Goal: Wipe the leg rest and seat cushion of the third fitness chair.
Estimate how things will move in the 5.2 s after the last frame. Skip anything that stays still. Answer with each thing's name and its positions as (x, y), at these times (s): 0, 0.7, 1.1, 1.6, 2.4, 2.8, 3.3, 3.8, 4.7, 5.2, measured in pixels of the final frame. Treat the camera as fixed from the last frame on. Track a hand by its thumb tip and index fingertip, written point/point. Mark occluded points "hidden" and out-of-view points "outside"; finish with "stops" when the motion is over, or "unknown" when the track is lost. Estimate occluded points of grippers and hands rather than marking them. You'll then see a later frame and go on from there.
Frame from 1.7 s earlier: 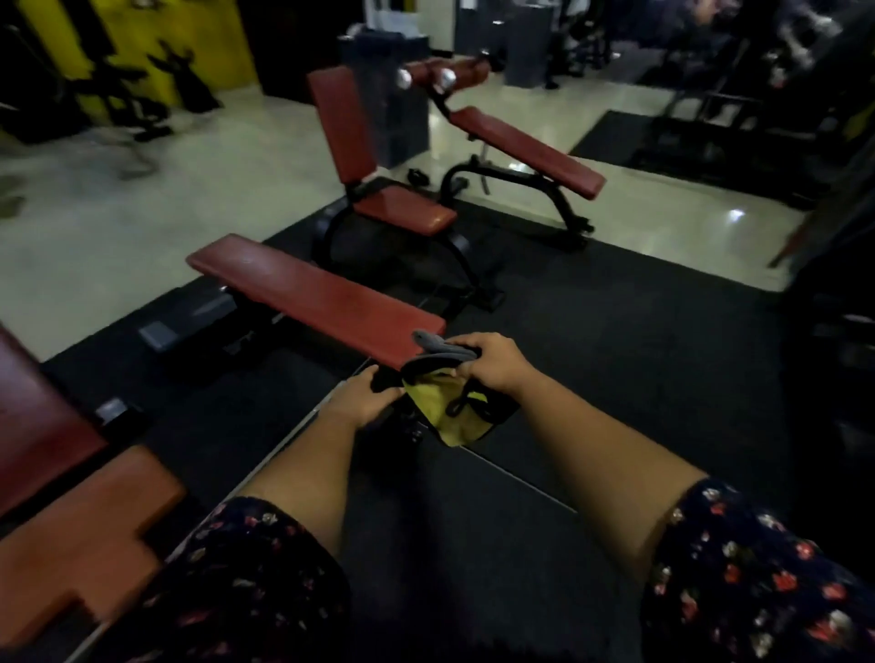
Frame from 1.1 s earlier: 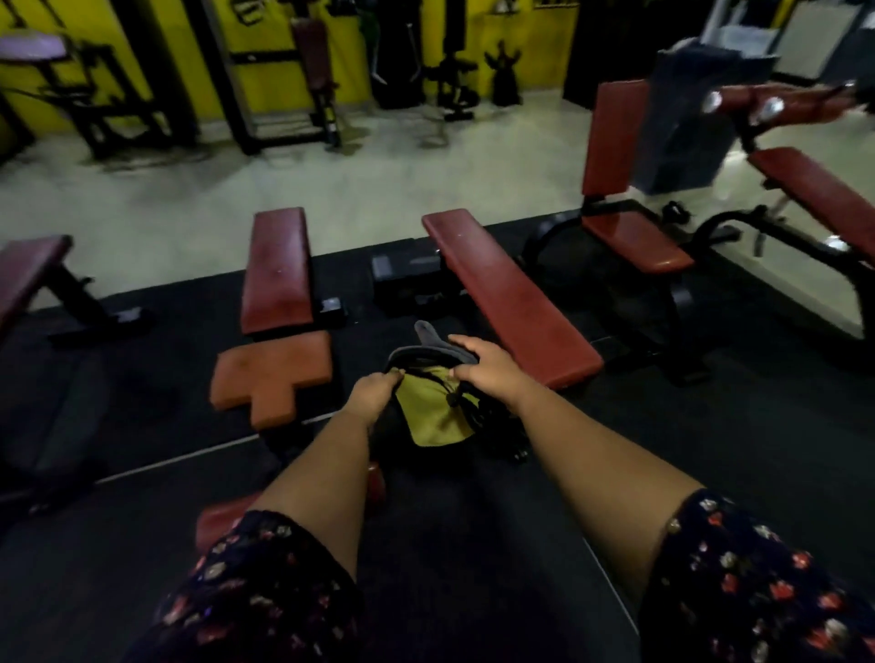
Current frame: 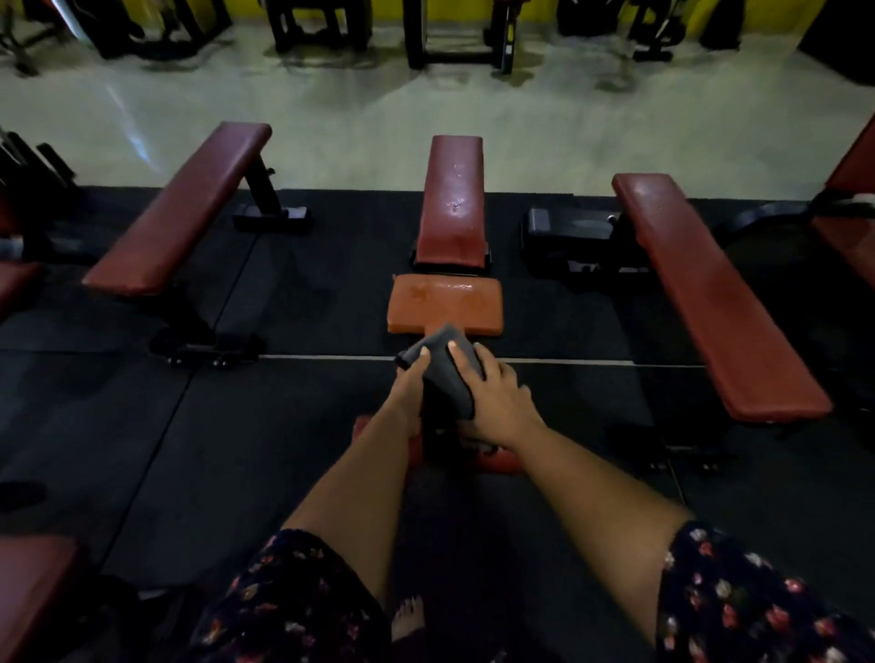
grey and yellow cleaning cloth: (446, 372) (508, 441) (464, 424) (472, 427) (473, 469) (470, 435) (479, 432) (487, 473) (510, 439) (515, 453)
left hand: (431, 351)/(432, 365) (436, 436)/(432, 412) (430, 446)/(434, 424) (424, 433)/(423, 415) (425, 432)/(421, 421) (425, 433)/(421, 422) (426, 435)/(419, 421) (429, 435)/(420, 421) (482, 429)/(481, 413) (481, 432)/(479, 422)
right hand: (443, 422)/(456, 344) (500, 472)/(506, 431) (464, 446)/(459, 423) (450, 426)/(462, 411) (472, 480)/(459, 464) (472, 433)/(466, 417) (464, 450)/(479, 422) (484, 502)/(479, 471) (502, 456)/(507, 432) (508, 465)/(517, 441)

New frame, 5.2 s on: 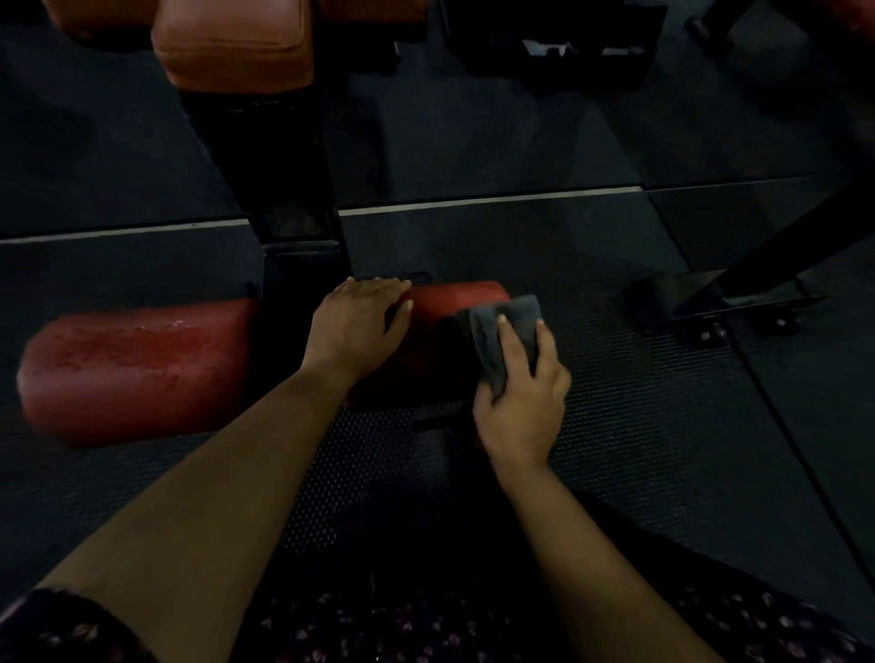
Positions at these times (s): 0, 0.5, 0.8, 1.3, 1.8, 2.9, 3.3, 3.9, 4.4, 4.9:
grey and yellow cleaning cloth: (500, 342) (484, 279) (495, 294) (527, 365) (525, 394) (450, 263) (553, 325) (438, 415) (419, 422) (556, 418)
left hand: (406, 304)/(402, 287) (397, 304)/(399, 290) (398, 302)/(401, 291) (401, 303)/(404, 292) (398, 305)/(404, 288) (413, 324)/(413, 298) (428, 318)/(431, 281) (421, 307)/(429, 284) stops
right hand: (485, 375)/(501, 311) (483, 278)/(455, 253) (499, 309)/(500, 267) (506, 383)/(539, 349) (509, 407)/(522, 371) (458, 272)/(409, 252) (541, 339)/(574, 297) (400, 424)/(491, 393) (390, 460)/(363, 428) (540, 437)/(516, 422)

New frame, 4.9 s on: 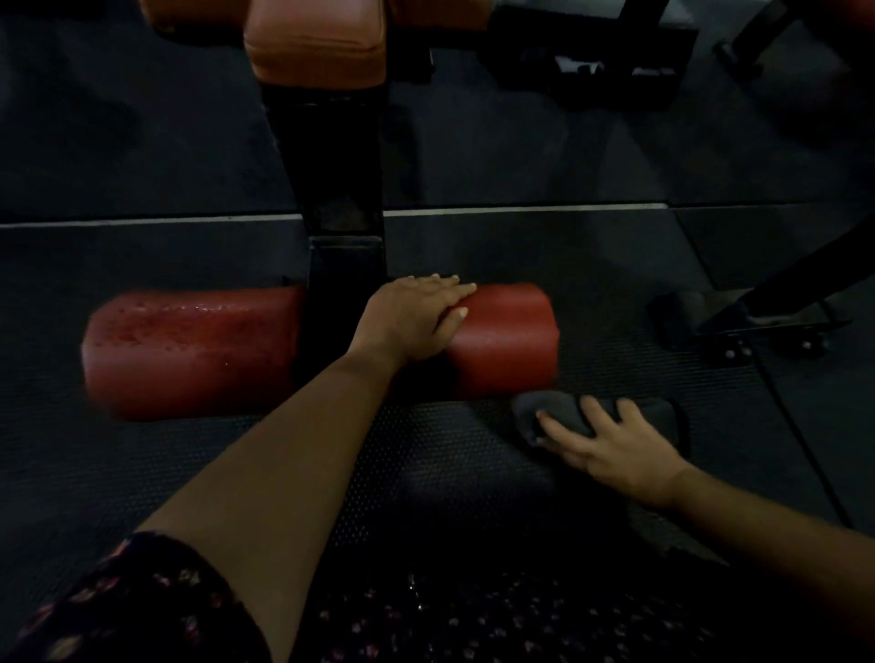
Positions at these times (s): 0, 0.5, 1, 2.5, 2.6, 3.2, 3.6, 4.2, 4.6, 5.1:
grey and yellow cleaning cloth: (588, 421) (409, 372) (302, 276) (206, 337) (224, 387) (194, 314) (110, 334) (171, 277) (285, 269) (237, 283)
left hand: (459, 308)/(468, 280) (307, 280)/(315, 267) (133, 328)/(139, 298) (114, 347)/(129, 309) (111, 348)/(127, 310) (138, 374)/(91, 327) (187, 415)/(96, 351) (118, 365)/(55, 316) (165, 333)/(149, 298) (161, 340)/(147, 299)
right hand: (572, 439)/(547, 424) (385, 399)/(377, 394) (309, 290)/(295, 223) (252, 385)/(177, 354) (252, 429)/(204, 420) (219, 314)/(154, 287) (154, 348)/(70, 329) (144, 284)/(149, 266) (285, 274)/(258, 275) (223, 302)/(206, 265)

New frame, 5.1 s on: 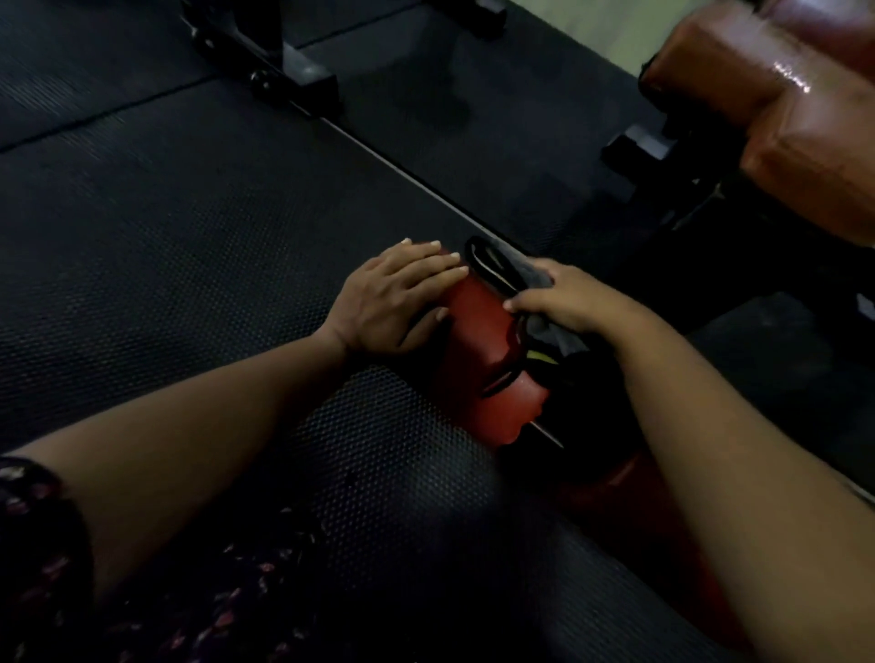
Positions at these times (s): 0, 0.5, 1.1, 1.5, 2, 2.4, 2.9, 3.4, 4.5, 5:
grey and yellow cleaning cloth: (526, 301) (539, 422) (430, 407) (500, 465) (523, 424) (578, 386) (857, 498) hidden hidden hidden
left hand: (446, 302)/(457, 262) (491, 298)/(506, 281) (494, 300)/(505, 283) (494, 300)/(505, 281) (491, 300)/(502, 283) (499, 337)/(487, 290) (633, 386)/(613, 251) unknown
right hand: (509, 309)/(510, 267) (484, 463)/(554, 386) (377, 419)/(372, 377) (473, 492)/(454, 444) (555, 443)/(526, 404) (550, 438)/(572, 361) outside/(801, 427) unknown

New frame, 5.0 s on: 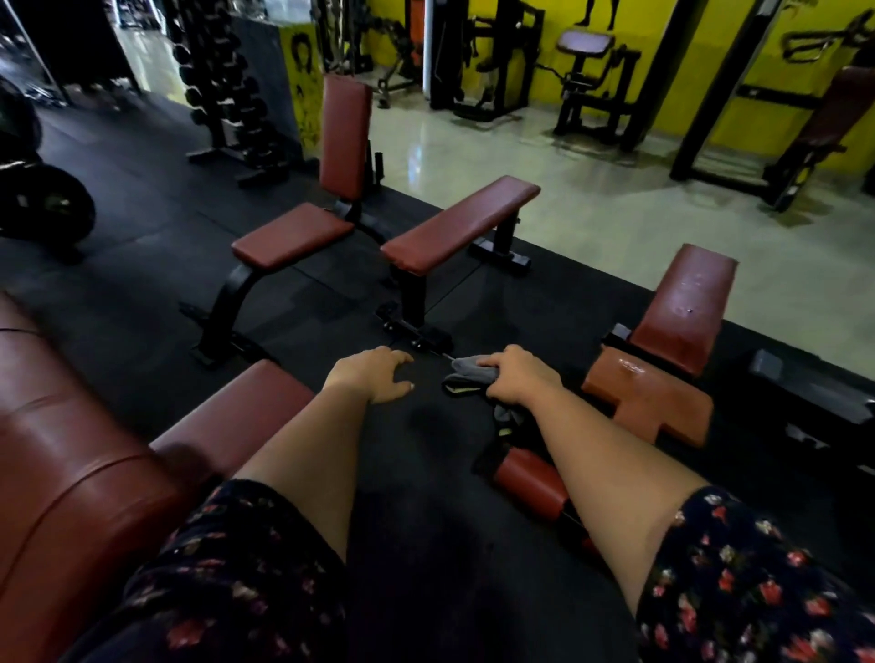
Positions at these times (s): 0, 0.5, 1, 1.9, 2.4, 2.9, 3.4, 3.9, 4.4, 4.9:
grey and yellow cleaning cloth: (479, 380) (461, 332) (478, 259) (444, 192) (479, 185) (560, 172) (631, 186) (691, 203) (703, 237) (711, 289)
left hand: (411, 383)/(409, 354) (400, 343)/(401, 321) (434, 268)/(435, 256) (419, 192)/(424, 187) (450, 183)/(455, 178) (531, 170)/(537, 167) (607, 178)/(617, 177) (679, 186)/(696, 189) (698, 225)/(719, 234) (705, 272)/(728, 285)
right hand: (489, 388)/(471, 362) (473, 336)/(455, 317) (488, 259)/(472, 248) (451, 194)/(443, 186) (484, 187)/(478, 180) (562, 173)/(564, 168) (636, 184)/(638, 180) (692, 200)/(702, 202) (699, 235)/(720, 238) (706, 285)/(732, 292)

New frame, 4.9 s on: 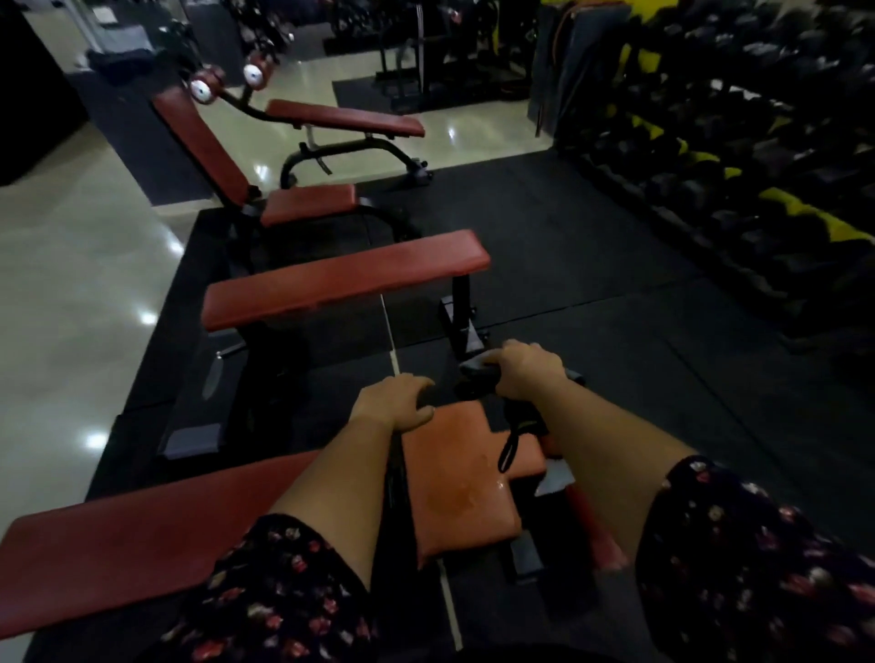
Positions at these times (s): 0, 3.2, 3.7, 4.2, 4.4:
grey and yellow cleaning cloth: (489, 379) hidden hidden (516, 487) (518, 493)

